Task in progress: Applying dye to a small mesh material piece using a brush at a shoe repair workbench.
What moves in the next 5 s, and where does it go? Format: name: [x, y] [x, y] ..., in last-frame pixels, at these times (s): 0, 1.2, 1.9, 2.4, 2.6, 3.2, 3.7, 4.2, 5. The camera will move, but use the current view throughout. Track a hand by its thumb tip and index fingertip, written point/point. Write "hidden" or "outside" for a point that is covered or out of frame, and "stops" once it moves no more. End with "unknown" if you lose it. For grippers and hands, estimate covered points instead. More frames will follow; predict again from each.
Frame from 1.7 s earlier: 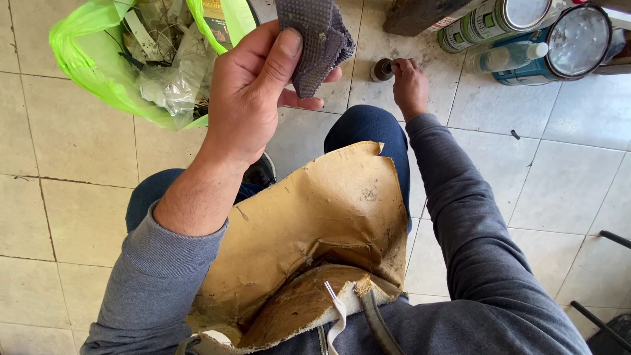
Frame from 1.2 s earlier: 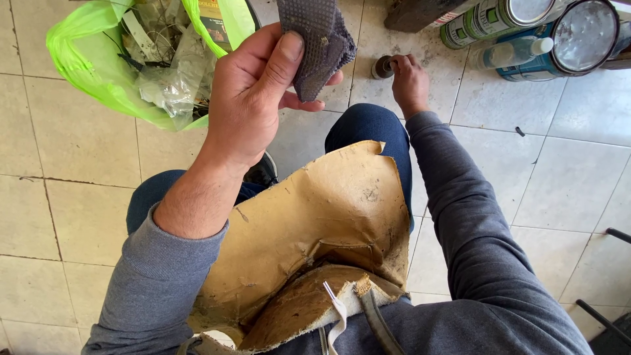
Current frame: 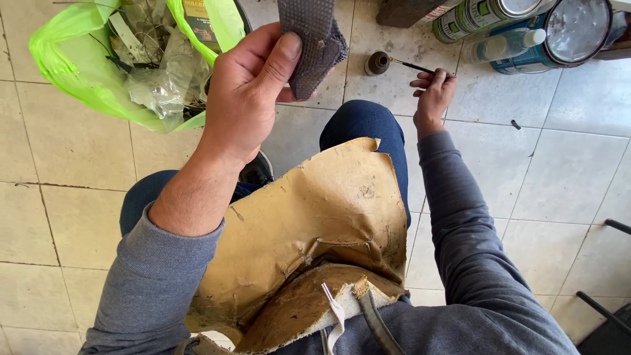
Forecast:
gray mesh cloth: [314, 44] [356, 87] [369, 120] [353, 90] [370, 106] [382, 148] [359, 102] [362, 117] [361, 106]
thin black paintbrush: [418, 67] [427, 96] [437, 94] [429, 112] [444, 113] [409, 88] [434, 127] [419, 81] [475, 113]
left hand: [292, 42]/[310, 32] [348, 96]/[350, 85] [356, 120]/[340, 131] [346, 92]/[336, 90] [355, 115]/[342, 111] [367, 146]/[362, 154] [348, 108]/[337, 113] [350, 117]/[347, 131] [347, 106]/[370, 108]
right hand: [443, 71]/[438, 73] [470, 102]/[456, 91] [477, 90]/[464, 82] [472, 129]/[459, 113] [485, 128]/[478, 111] [406, 104]/[384, 110] [388, 120]/[385, 109] [401, 90]/[381, 92] [470, 122]/[450, 109]

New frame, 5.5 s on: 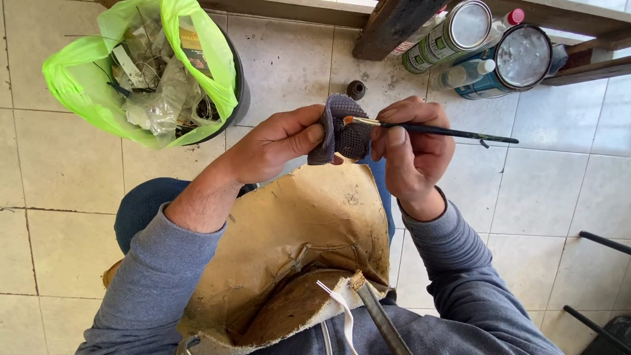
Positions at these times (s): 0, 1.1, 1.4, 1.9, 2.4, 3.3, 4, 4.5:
gray mesh cloth: [342, 129] [337, 202] [337, 152] [331, 144] [325, 172] [323, 117] [304, 163] [296, 166]
thin black paintbrush: [431, 129] [382, 129] [416, 135] [403, 136] [364, 123] [385, 116] [337, 104] [342, 120]
left hand: [323, 128]/[353, 127] [347, 182]/[328, 192] [337, 133]/[340, 136] [326, 132]/[321, 145] [329, 143]/[333, 158] [316, 112]/[314, 103] [302, 132]/[311, 151] [301, 138]/[311, 155]
right hand: [398, 130]/[391, 121] [375, 149]/[363, 153] [385, 141]/[377, 133] [371, 139]/[363, 131] [366, 132]/[355, 131] [369, 108]/[362, 104] [341, 114]/[329, 117] [341, 128]/[332, 126]

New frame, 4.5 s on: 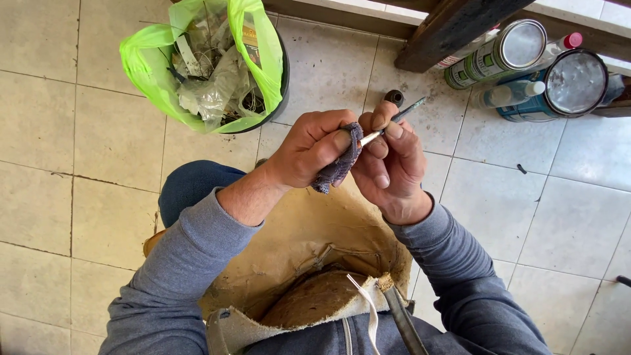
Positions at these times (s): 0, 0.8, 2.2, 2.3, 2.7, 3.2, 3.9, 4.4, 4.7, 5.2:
gray mesh cloth: [340, 161] [337, 156] [342, 133] [341, 132] [342, 131] [344, 129] [338, 115] [334, 95] [290, 114] hidden
thin black paintbrush: [391, 121] [446, 132] [438, 157] [436, 155] [429, 144] [431, 122] [409, 114] [387, 176] [367, 197] [407, 311]
left hand: [349, 134]/[355, 152] [354, 122]/[342, 147] [367, 130]/[371, 124] [365, 128]/[365, 125] [360, 121]/[360, 124] [366, 126]/[370, 119] [342, 112]/[340, 113] [326, 84]/[336, 86] [274, 94]/[284, 99] unknown
right hand: [389, 129]/[381, 126] [436, 138]/[429, 130] [381, 140]/[386, 127] [373, 136]/[384, 124] [370, 128]/[378, 125] [393, 119]/[390, 120] [375, 113]/[370, 120] [358, 153]/[352, 144] [341, 177]/[335, 155] [354, 288]/[357, 259]

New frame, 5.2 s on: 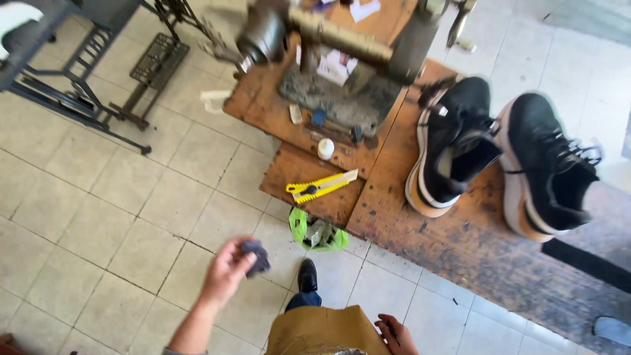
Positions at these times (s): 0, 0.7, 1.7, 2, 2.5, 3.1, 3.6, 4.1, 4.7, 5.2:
gray mesh cloth: [254, 257] [271, 86] [291, 113] stops
thin black paintbrush: [391, 332] outside outside outside outside outside outside outside outside outside
left hand: [255, 256]/[256, 240] [260, 82]/[256, 66] [265, 177]/[275, 172] [496, 308]/[514, 287] outside outside outside outside outside outside
right hand: [379, 322]/[378, 316] outside/[421, 354] outside outside outside outside outside outside outside outside

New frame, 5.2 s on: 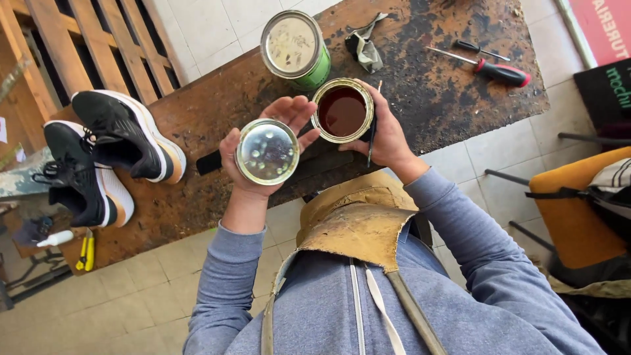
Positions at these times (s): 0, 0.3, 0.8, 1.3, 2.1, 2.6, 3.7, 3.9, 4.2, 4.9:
thin black paintbrush: [374, 126] [422, 143] [382, 201] [414, 197] [470, 224] [425, 233] [431, 216] [436, 210] [448, 217] [506, 242]
round metal can lid: [267, 152] [282, 179] [335, 204] [361, 198] [375, 195] [380, 201] [379, 184] [375, 182] [378, 192] [412, 146]
left hand: [233, 130]/[287, 97] [251, 167]/[313, 113] [329, 203]/[365, 142] [350, 198]/[390, 165] [376, 234]/[395, 162] [368, 211]/[406, 166] [405, 202]/[388, 165] [407, 211]/[382, 153] [407, 231]/[389, 156] [421, 174]/[433, 119]
right hand: [337, 146]/[364, 80] [375, 133]/[393, 112] [346, 180]/[343, 173] [382, 176]/[384, 172] [420, 198]/[433, 189] [401, 198]/[396, 198] [407, 186]/[405, 190] [399, 187]/[412, 183] [402, 204]/[418, 192] [469, 221]/[466, 207]

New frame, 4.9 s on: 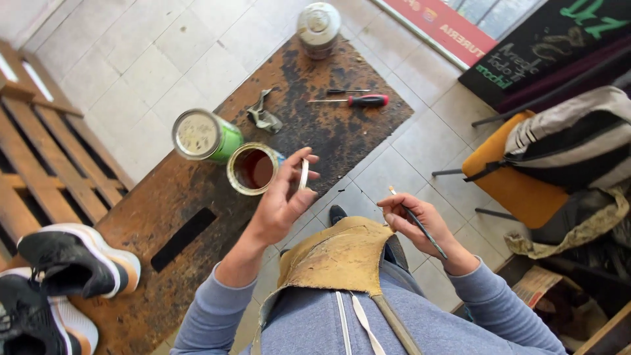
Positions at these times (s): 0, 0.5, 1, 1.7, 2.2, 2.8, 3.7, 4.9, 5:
thin black paintbrush: [418, 223] [427, 227] [423, 226] [411, 228] [369, 268] [300, 345] [309, 345] [262, 260] [236, 270]
round metal can lid: [304, 176] [340, 161] [332, 152] stops
left hand: [311, 193]/[309, 151] [324, 142]/[342, 140] [332, 147]/[318, 129] [384, 223]/[383, 207] [315, 254]/[320, 249] [239, 354]/[238, 349] [238, 341]/[244, 339] outside outside
right hand: [385, 217]/[379, 207] [400, 212]/[395, 210] [398, 211]/[391, 208] [392, 207]/[385, 211] [339, 254]/[333, 252] [281, 340]/[283, 337] [286, 337]/[290, 330] [249, 276]/[242, 263] [228, 290]/[219, 272]

